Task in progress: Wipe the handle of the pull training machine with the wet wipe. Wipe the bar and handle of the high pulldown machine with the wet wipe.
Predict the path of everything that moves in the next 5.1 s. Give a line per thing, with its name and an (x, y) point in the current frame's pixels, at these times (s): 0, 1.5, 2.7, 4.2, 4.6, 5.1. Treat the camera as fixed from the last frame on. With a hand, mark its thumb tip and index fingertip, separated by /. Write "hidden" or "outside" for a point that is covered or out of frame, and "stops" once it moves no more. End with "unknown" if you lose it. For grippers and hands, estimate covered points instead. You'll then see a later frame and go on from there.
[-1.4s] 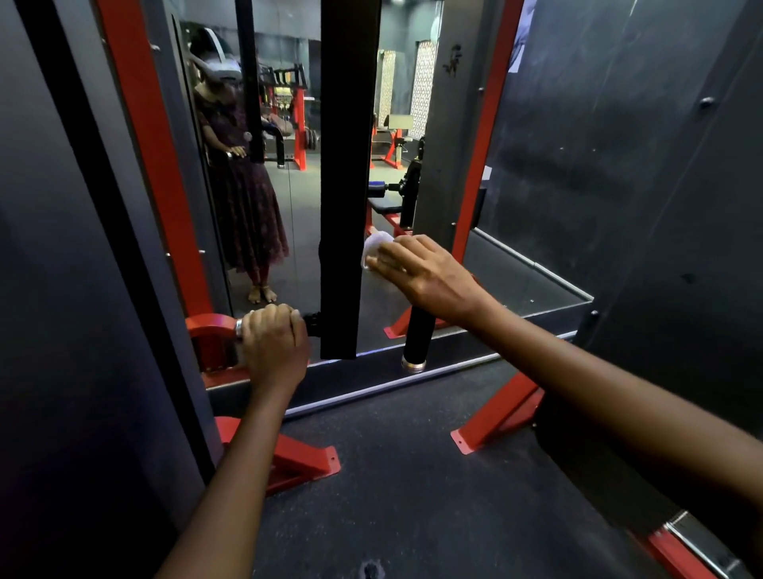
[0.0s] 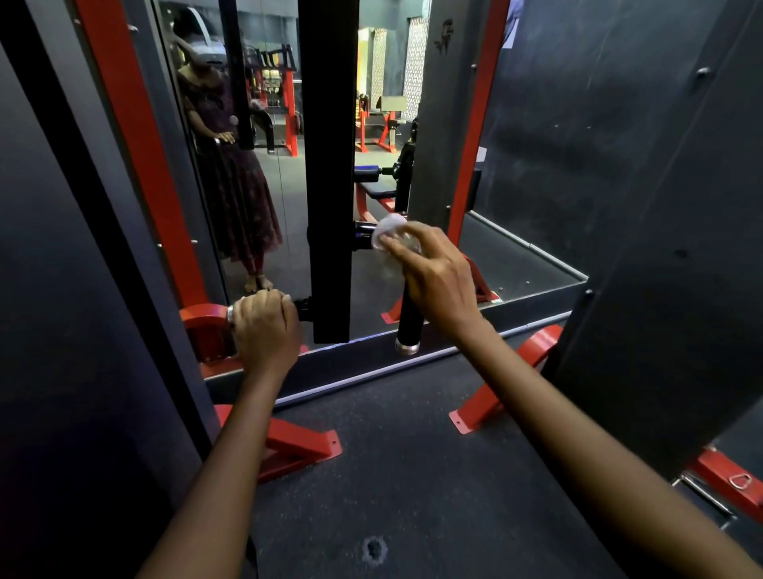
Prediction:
white wet wipe: (389, 230) (416, 231) (416, 365) (404, 429) outside hidden
left hand: (280, 296)/(280, 314) (279, 297)/(278, 315) (280, 298)/(278, 315) (319, 438)/(283, 430) outside unknown
right hand: (407, 253)/(387, 235) (421, 259)/(415, 232) (427, 352)/(414, 349) (393, 423)/(397, 425) outside unknown

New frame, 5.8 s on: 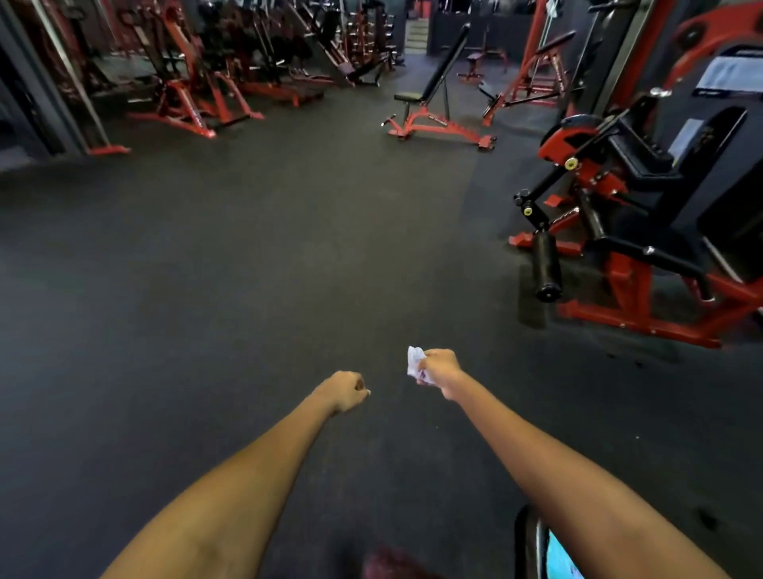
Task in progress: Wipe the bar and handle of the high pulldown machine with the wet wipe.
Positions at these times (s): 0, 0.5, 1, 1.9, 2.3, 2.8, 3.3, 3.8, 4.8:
white wet wipe: (417, 364) (413, 257) (425, 185) (450, 123) (462, 97) (484, 77) (506, 63) (549, 40) (597, 8)
left hand: (367, 390)/(357, 393) (381, 267)/(372, 269) (397, 184)/(391, 188) (429, 129)/(426, 131) (446, 99)/(443, 100) (469, 82)/(468, 81) (491, 71)/(491, 70) (526, 63)/(528, 62) (594, 14)/(600, 4)
right hand: (421, 369)/(417, 372) (421, 255)/(418, 253) (430, 186)/(426, 184) (455, 122)/(452, 122) (466, 97)/(464, 97) (485, 77)/(485, 78) (508, 64)/(507, 64) (550, 41)/(551, 39) (596, 9)/(598, 7)

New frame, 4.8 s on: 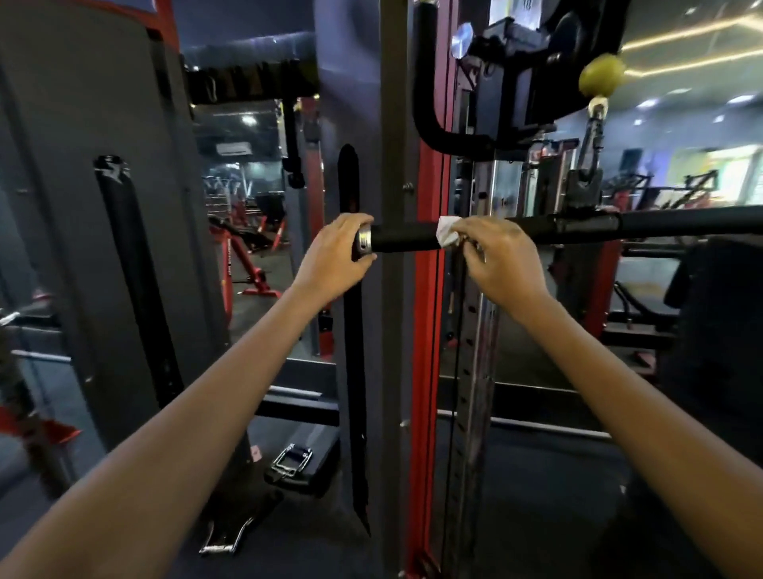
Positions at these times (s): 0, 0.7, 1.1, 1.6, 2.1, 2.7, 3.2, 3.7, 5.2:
white wet wipe: (449, 232) (383, 226) (416, 237) (427, 237) (427, 233) (470, 238) (604, 232) (567, 246) (380, 241)
black straight pulldown bar: (582, 227) (588, 228) (590, 227) (592, 227) (592, 228) (596, 226) (595, 226) (599, 228) (584, 228)
left hand: (372, 254)/(367, 212) (375, 252)/(359, 202) (377, 259)/(366, 217) (380, 255)/(373, 222) (420, 263)/(402, 235) (434, 275)/(417, 255) (430, 265)/(423, 255) (393, 233)/(401, 235) (365, 221)/(394, 236)
right hand: (471, 239)/(456, 227) (393, 233)/(380, 225) (448, 248)/(427, 242) (465, 255)/(429, 239) (476, 251)/(443, 233) (517, 253)/(489, 236) (599, 256)/(604, 235) (544, 251)/(553, 246) (379, 261)/(380, 244)

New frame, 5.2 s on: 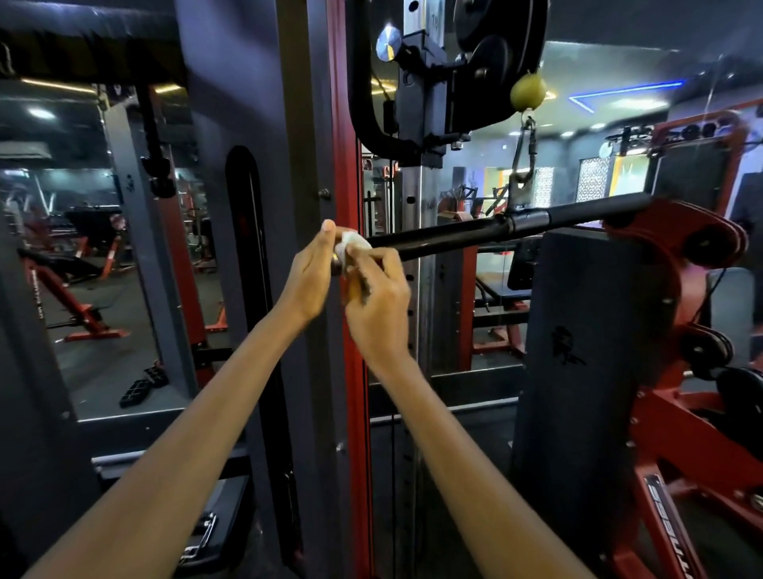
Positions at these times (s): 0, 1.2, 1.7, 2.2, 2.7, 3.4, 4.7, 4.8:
white wet wipe: (352, 247) (489, 220) (545, 208) (540, 209) (554, 210) (584, 206) (573, 211) (585, 211)
black straight pulldown bar: (515, 224) (528, 223) (525, 224) (522, 224) (510, 228) (498, 228) (510, 227) (506, 227)
left hand: (331, 225)/(366, 240) (437, 254)/(409, 209) (497, 246)/(478, 201) (507, 238)/(493, 209) (505, 236)/(484, 213) (497, 237)/(476, 214) (539, 253)/(546, 198) (538, 250)/(543, 210)
right hand: (353, 270)/(351, 250) (508, 238)/(489, 220) (556, 231)/(543, 211) (553, 229)/(533, 215) (576, 233)/(556, 213) (598, 224)/(582, 204) (590, 222)/(571, 208) (608, 219)/(586, 204)

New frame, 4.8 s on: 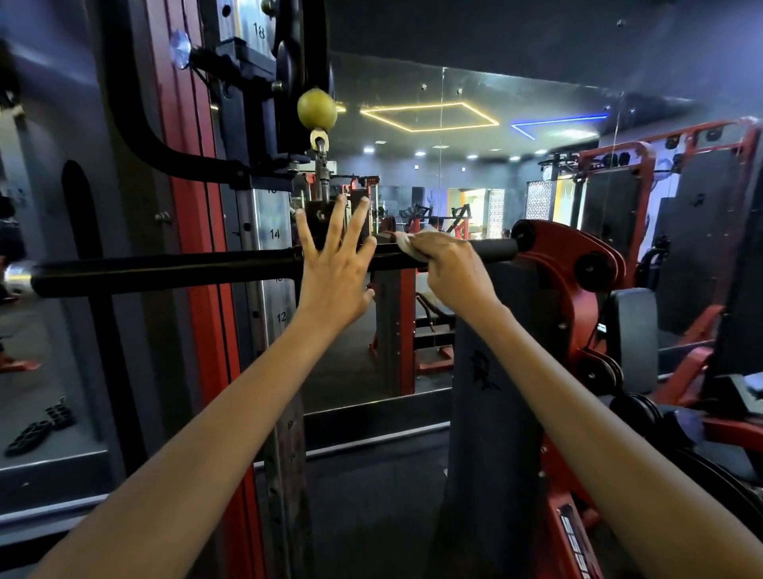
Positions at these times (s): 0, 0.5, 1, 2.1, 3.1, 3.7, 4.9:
white wet wipe: (411, 244) (420, 247) (437, 234) (525, 243) (518, 247) (496, 254) (443, 256)
black straight pulldown bar: (324, 261) (321, 264) (326, 263) (323, 264) (317, 264) (309, 265) (321, 257)
left hand: (365, 287)/(365, 243) (349, 278)/(348, 251) (378, 271)/(354, 245) (367, 282)/(354, 249) (363, 282)/(349, 248) (363, 274)/(346, 242) (325, 293)/(282, 220)
right hand: (434, 253)/(413, 236) (449, 261)/(428, 238) (466, 255)/(439, 234) (527, 252)/(520, 242) (507, 269)/(521, 255) (490, 265)/(495, 254) (433, 265)/(439, 255)

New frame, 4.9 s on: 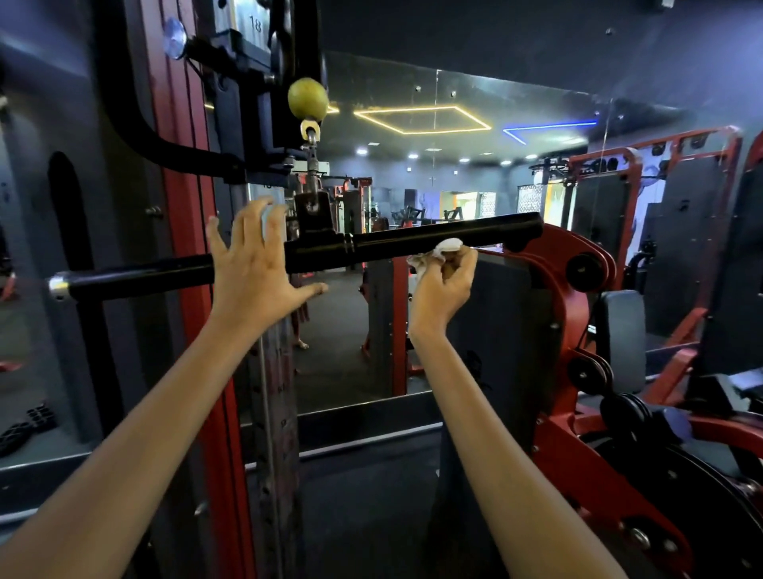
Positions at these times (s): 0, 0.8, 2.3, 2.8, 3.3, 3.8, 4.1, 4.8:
white wet wipe: (441, 252) (338, 270) (221, 252) (256, 245) (193, 254) (142, 259) (16, 291) (126, 270)
black straight pulldown bar: (318, 252) (317, 253) (304, 254) (297, 254) (278, 254) (249, 256) (216, 257) (217, 257)
left hand: (322, 288)/(278, 213) (271, 274)/(274, 231) (149, 302)/(141, 246) (87, 309)/(83, 263) (58, 313)/(48, 268) (64, 324)/(53, 277) (57, 319)/(48, 290) (81, 330)/(65, 286)
right hand: (431, 261)/(437, 251) (333, 284)/(332, 270) (221, 273)/(223, 242) (250, 271)/(248, 245) (195, 285)/(192, 253) (129, 285)/(144, 258) (29, 320)/(30, 290) (131, 292)/(127, 271)

